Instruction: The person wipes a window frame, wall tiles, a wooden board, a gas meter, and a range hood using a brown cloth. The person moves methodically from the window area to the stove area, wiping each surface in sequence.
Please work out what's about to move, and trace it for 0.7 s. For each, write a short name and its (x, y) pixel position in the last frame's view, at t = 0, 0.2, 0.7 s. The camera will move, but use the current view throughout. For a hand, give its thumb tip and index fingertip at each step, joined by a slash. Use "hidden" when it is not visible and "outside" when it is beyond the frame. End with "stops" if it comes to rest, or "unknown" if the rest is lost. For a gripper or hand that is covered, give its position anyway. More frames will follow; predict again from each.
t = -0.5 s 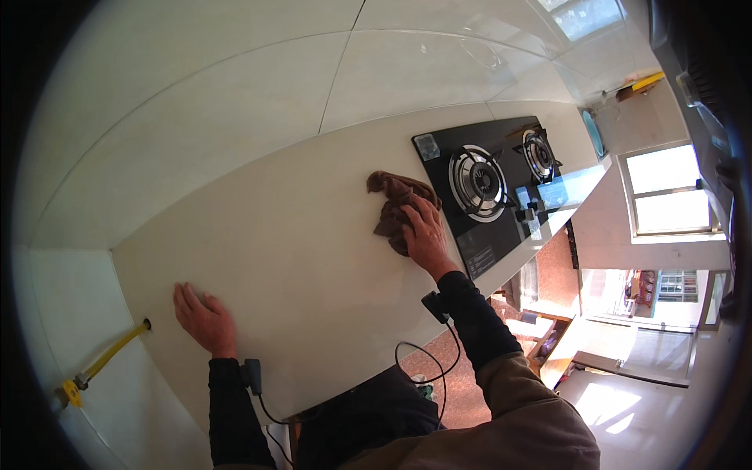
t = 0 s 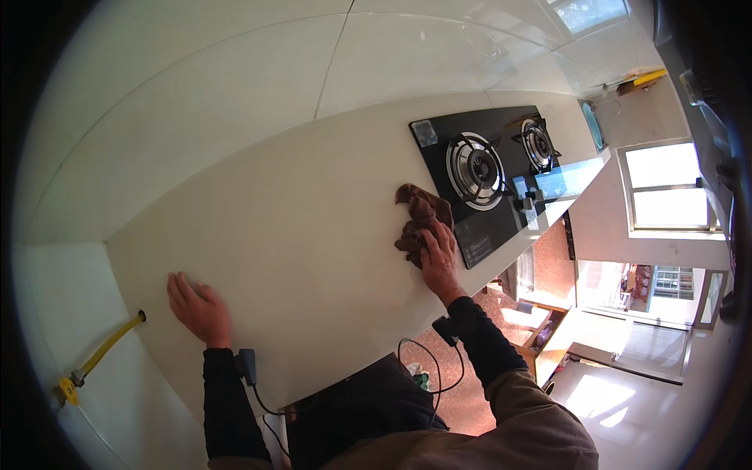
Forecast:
brown cloth: (422, 220) (372, 250) (423, 262)
right hand: (420, 253)/(418, 231) (381, 287)/(372, 269) (420, 300)/(416, 283)

